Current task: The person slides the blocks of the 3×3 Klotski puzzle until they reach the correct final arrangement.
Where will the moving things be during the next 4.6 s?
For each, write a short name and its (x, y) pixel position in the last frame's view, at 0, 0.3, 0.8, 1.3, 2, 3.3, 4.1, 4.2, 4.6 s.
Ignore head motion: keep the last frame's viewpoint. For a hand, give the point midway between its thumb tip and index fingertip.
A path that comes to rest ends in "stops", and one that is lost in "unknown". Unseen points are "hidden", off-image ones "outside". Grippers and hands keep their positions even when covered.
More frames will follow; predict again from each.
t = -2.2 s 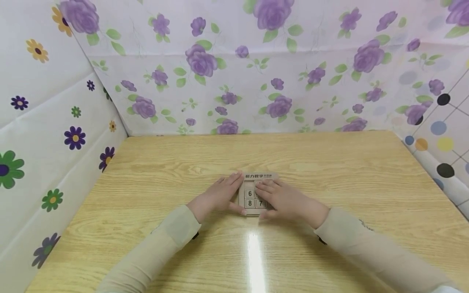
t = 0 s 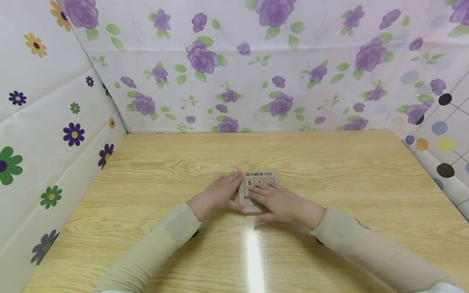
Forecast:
wooden tile numbered 3: hidden hidden (271, 192) (271, 192) (271, 192) (270, 194) (271, 202) stops
wooden tile numbered 4: hidden hidden hidden hidden (271, 201) (261, 202) stops
wooden tile numbered 7: hidden hidden (261, 202) (256, 201) (250, 201) stops
right hand: (249, 204) (250, 204) (259, 213) unknown

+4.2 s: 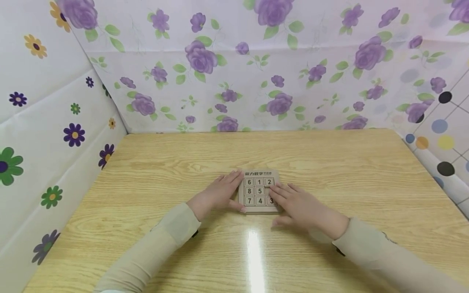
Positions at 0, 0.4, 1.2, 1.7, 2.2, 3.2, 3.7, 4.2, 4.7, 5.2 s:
wooden tile numbered 1: (259, 182) (259, 182) (259, 182) (260, 182) hidden hidden (269, 182) stops
wooden tile numbered 6: (249, 182) (249, 182) (249, 182) (249, 182) (249, 182) (258, 182) stops
right hand: (267, 205) (266, 197) (262, 196) (255, 194) unknown

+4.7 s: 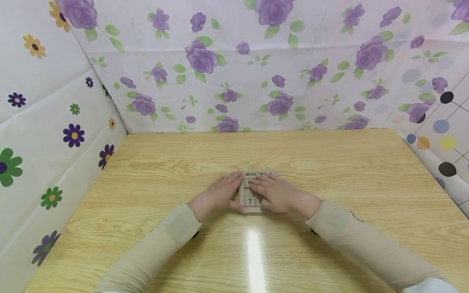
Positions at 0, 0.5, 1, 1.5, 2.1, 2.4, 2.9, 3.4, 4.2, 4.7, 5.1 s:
wooden tile numbered 4: (260, 201) hidden hidden hidden hidden hidden (252, 201) stops
right hand: (252, 191) (253, 203) (254, 207) unknown

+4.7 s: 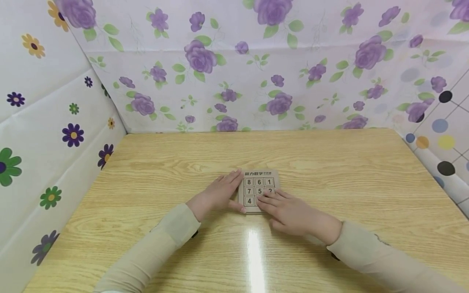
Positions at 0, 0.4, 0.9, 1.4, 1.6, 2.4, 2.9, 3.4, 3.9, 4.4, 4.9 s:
wooden tile numbered 2: (270, 191) (270, 192) (270, 199) (271, 201) (271, 201) (271, 201) (271, 201) (271, 201) (271, 201) (271, 201) hidden
right hand: (261, 209) (269, 199) (271, 206) (271, 204) (269, 196) (268, 196) (267, 196) (260, 188) (268, 188) (262, 187) (253, 189)

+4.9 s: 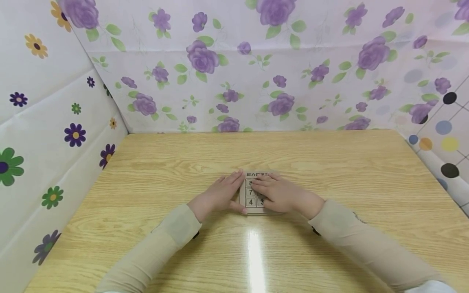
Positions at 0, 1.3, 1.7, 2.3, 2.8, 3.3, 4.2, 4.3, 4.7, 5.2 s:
wooden tile numbered 3: (262, 202) (262, 202) (262, 202) (262, 202) (262, 202) (262, 202) (251, 202) stops
wooden tile numbered 4: (251, 202) (251, 202) (251, 202) (251, 202) (250, 195) stops
wooden tile numbered 8: (251, 183) (260, 183) stops
right hand: (254, 190) (253, 196) (252, 190) (254, 204) (254, 201) (257, 199) (254, 208) (254, 208) (268, 207) (265, 209)

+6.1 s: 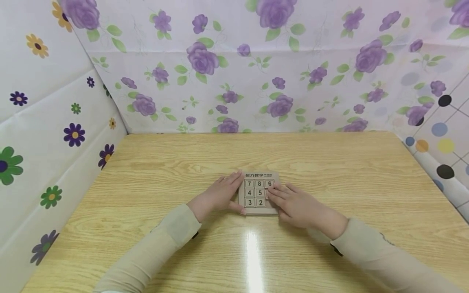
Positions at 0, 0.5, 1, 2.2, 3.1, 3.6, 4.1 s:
wooden tile numbered 8: (259, 184) (259, 184) (259, 184) (259, 184) (269, 184) hidden hidden
right hand: (270, 200) (271, 209) (269, 193) (264, 193) (268, 191) (261, 190) (251, 192)

